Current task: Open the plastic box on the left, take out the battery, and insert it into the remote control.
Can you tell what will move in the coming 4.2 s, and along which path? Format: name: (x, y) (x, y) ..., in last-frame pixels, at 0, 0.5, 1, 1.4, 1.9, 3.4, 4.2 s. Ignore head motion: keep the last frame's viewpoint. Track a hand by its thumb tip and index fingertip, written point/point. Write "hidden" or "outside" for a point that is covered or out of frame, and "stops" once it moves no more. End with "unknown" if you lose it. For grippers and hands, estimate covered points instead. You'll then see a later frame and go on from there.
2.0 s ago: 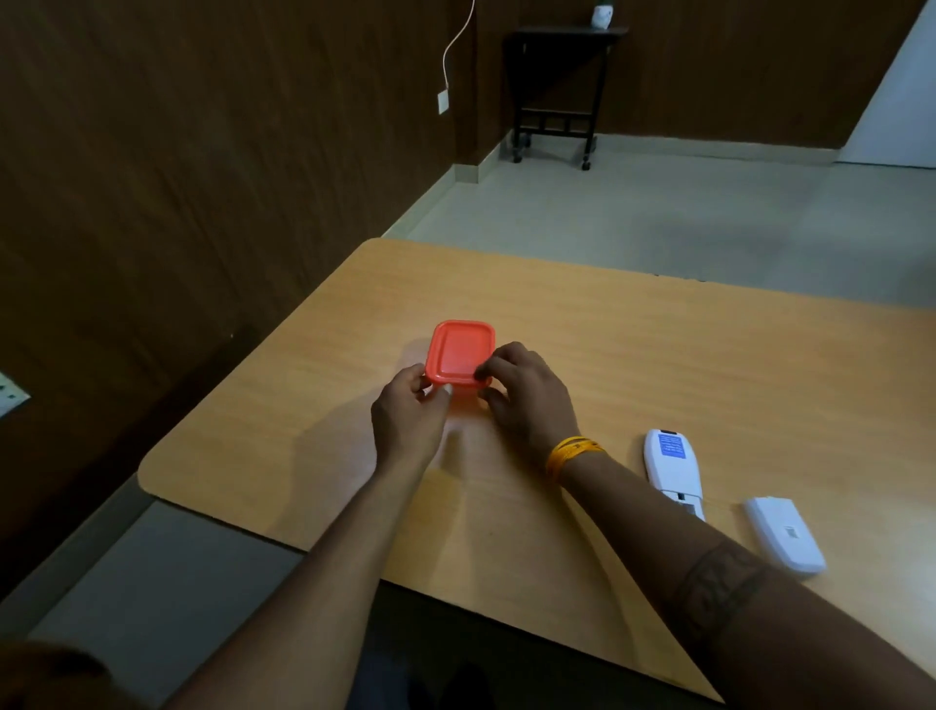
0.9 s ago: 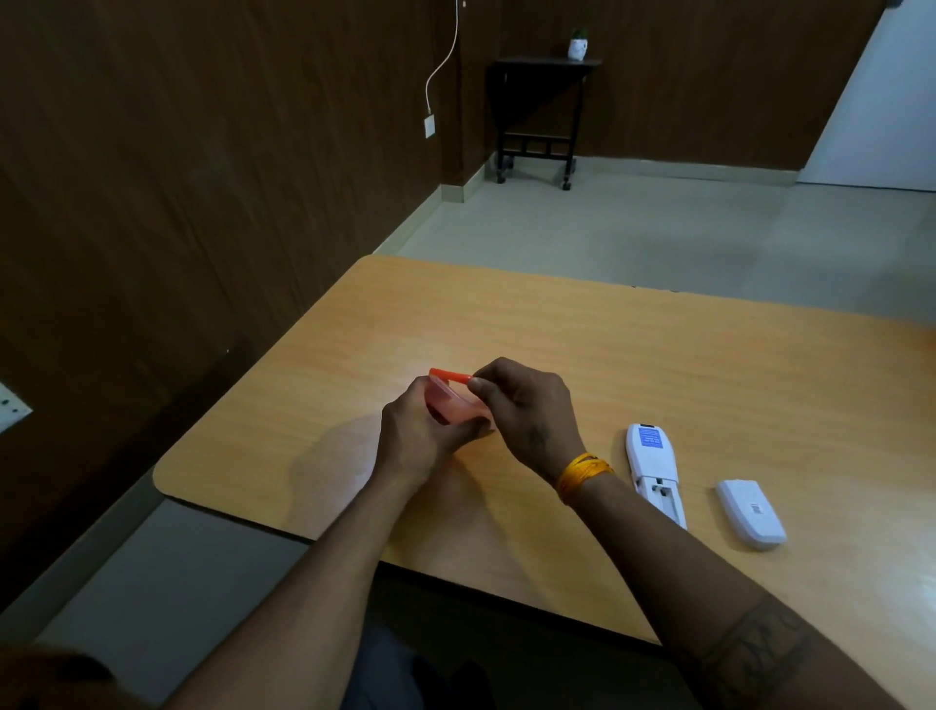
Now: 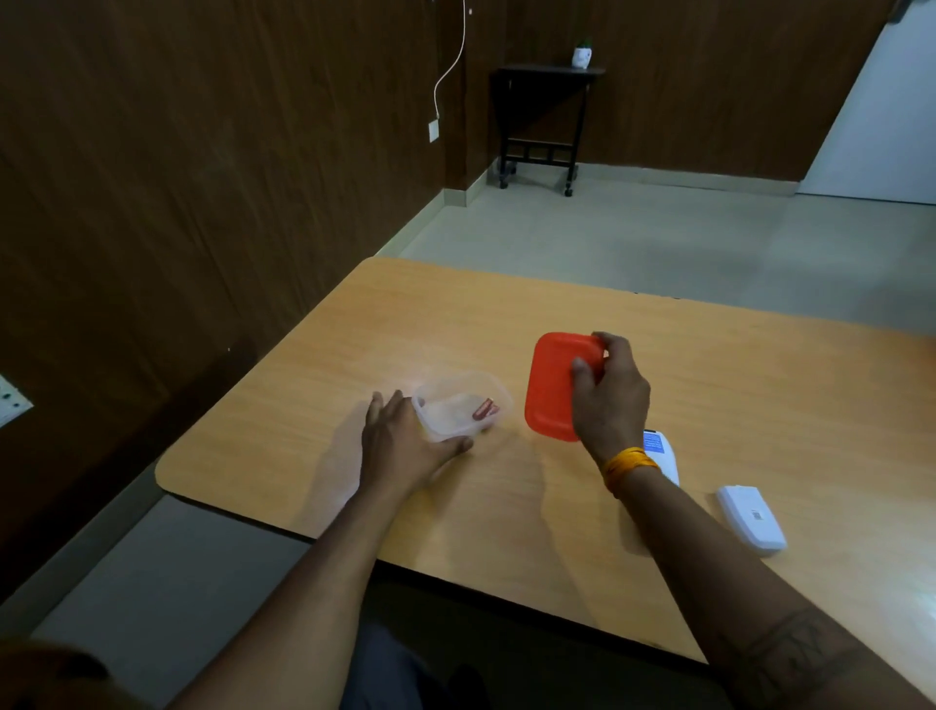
red plastic lid: (562, 385) (532, 464) stops
small red battery: (481, 407) (481, 407) (481, 407) (473, 405) (469, 367) hidden hidden
left hand: (473, 438)/(418, 397) (470, 443)/(402, 391) (470, 445)/(396, 390) (469, 444)/(396, 387) (465, 442)/(392, 400) (661, 527)/(636, 479) (523, 519)/(484, 510)
right hand: (581, 359)/(596, 336) (544, 429)/(556, 403) (497, 387)/(470, 385) (472, 403)/(466, 395) (468, 370)/(474, 363) (656, 503)/(659, 494) (586, 452)/(586, 451)

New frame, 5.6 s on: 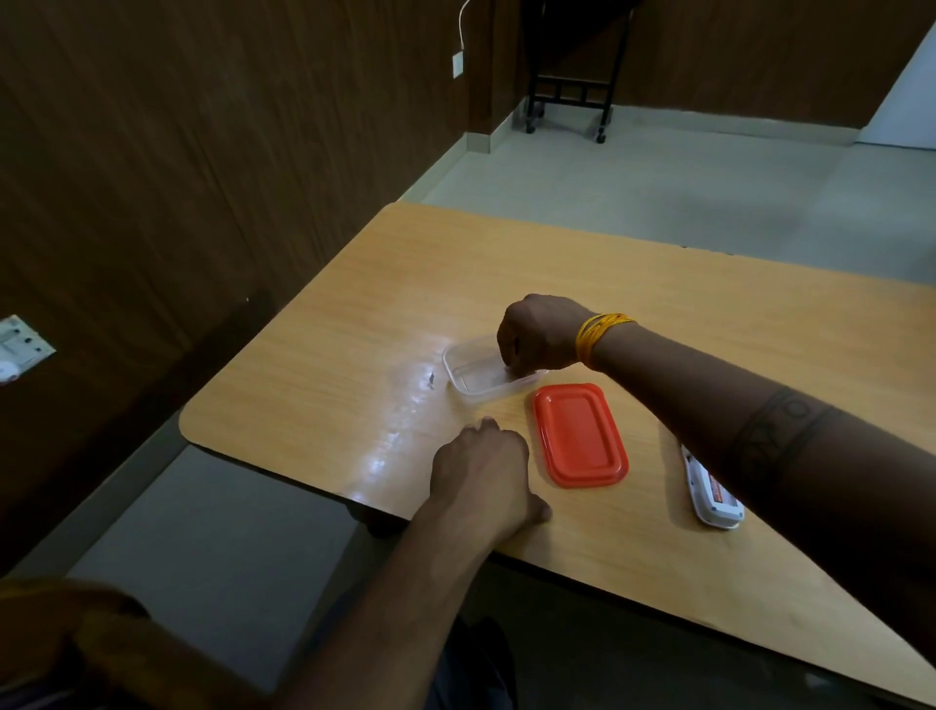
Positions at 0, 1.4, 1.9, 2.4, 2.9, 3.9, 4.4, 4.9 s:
white remote control: (706, 477) (729, 462) (727, 463) (723, 461) (717, 463) (712, 454) (709, 450) (721, 447)
white battery cover: (821, 483) (821, 483) (821, 483) (821, 483) (813, 491) (716, 483) (711, 475) (731, 476)
left hand: (552, 504)/(510, 461) (727, 512)/(700, 461) (739, 519)/(702, 432) (730, 516)/(700, 430) (711, 531)/(701, 424) (701, 512)/(698, 421) (697, 509)/(704, 422) (710, 507)/(693, 418)
right hand: (513, 371)/(514, 365) (741, 496)/(746, 499) (722, 496)/(737, 502) (717, 486)/(739, 495) (806, 498)/(838, 491) (704, 485)/(724, 472) (704, 478)/(717, 474) (725, 479)/(747, 469)

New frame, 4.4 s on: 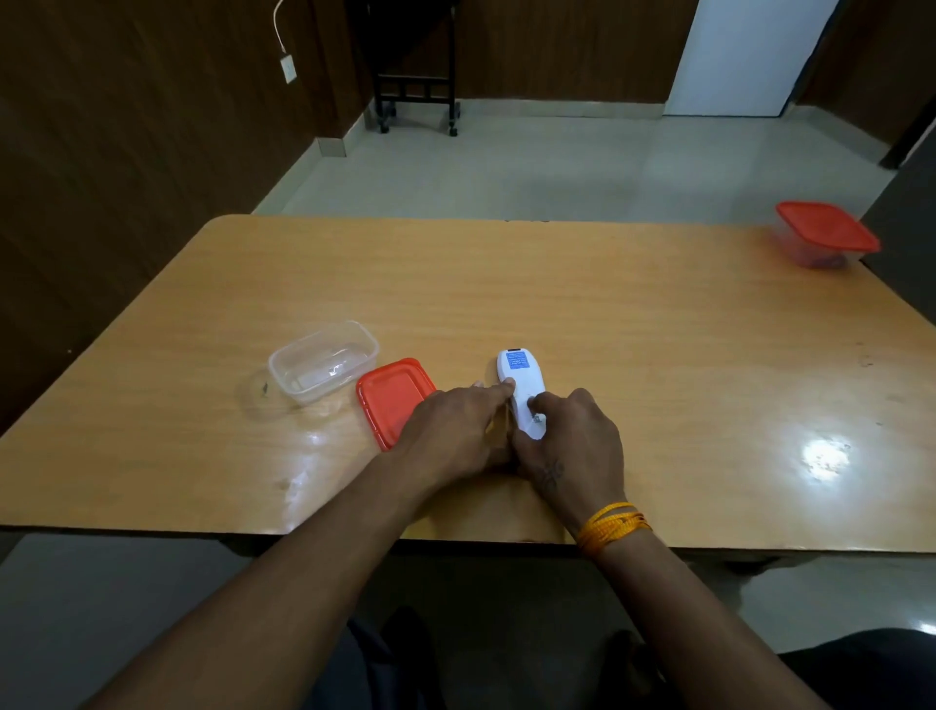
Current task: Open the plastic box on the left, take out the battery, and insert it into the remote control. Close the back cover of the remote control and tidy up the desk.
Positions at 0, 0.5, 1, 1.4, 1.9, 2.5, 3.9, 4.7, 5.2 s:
red plastic lid: (396, 401) (396, 401) (396, 401) (396, 401) (395, 414) (384, 412) (312, 354) (328, 371) (287, 375)
clear plastic box: (323, 362) (323, 362) (323, 362) (323, 362) (323, 362) (323, 362) (331, 382) (339, 394) (298, 396)
white remote control: (522, 392) (529, 387) (568, 374) (574, 392) stops
left hand: (518, 445)/(515, 369) (525, 441)/(505, 368) (548, 461)/(511, 389) (547, 461)/(510, 387) (382, 406)/(352, 402) (370, 413)/(356, 435) (270, 348)/(268, 353) (295, 329)/(307, 382) (249, 338)/(273, 385)
right hand: (518, 417)/(533, 411) (532, 413)/(551, 401) (566, 404)/(598, 393) (572, 416)/(614, 412) (454, 393)/(469, 385) (417, 394)/(422, 413) (355, 326)/(363, 332) (345, 313)/(339, 356) (311, 321)/(326, 345)

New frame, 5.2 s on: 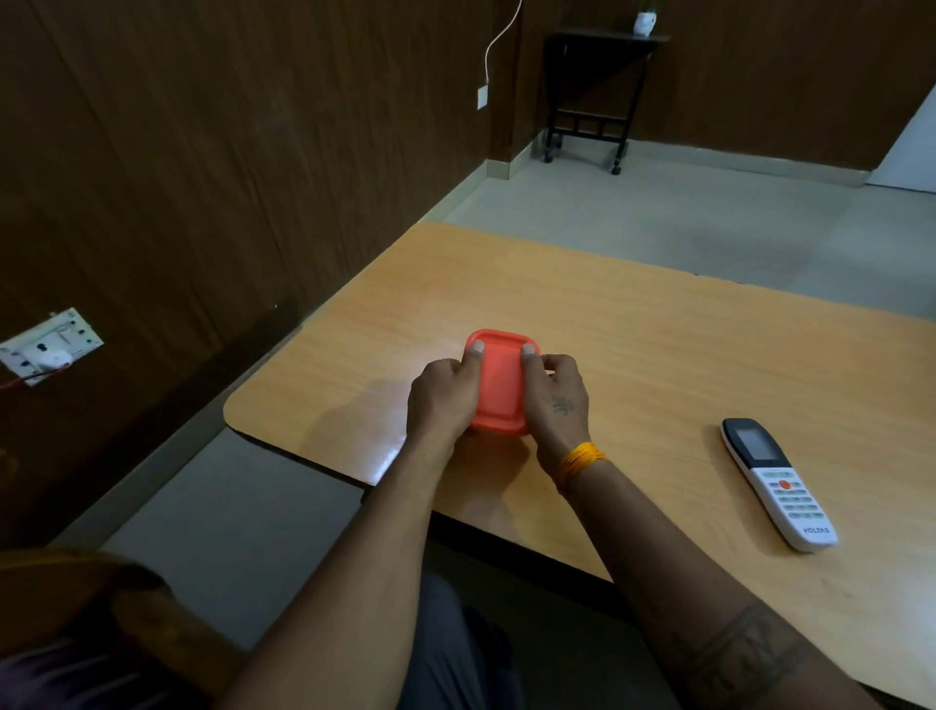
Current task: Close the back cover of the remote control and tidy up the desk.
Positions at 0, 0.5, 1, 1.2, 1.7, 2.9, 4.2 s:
red plastic lid: (500, 381) (392, 392) (283, 373) (284, 377) (297, 374) stops
clear plastic box: (500, 401) (392, 412) (284, 393) (285, 396) (301, 400) stops
white remote control: (778, 483) (778, 483) (778, 483) (778, 483) (778, 483) (783, 485) (686, 374)
left hand: (477, 340)/(476, 384) (359, 368)/(362, 383) (245, 368)/(252, 358) (247, 370)/(253, 360) (276, 341)/(271, 324) (770, 488)/(783, 479) (674, 389)/(672, 361)
right hand: (533, 338)/(530, 361) (426, 369)/(422, 393) (304, 390)/(308, 389) (311, 385)/(311, 388) (362, 355)/(360, 364) (833, 493)/(817, 496) (709, 384)/(701, 380)

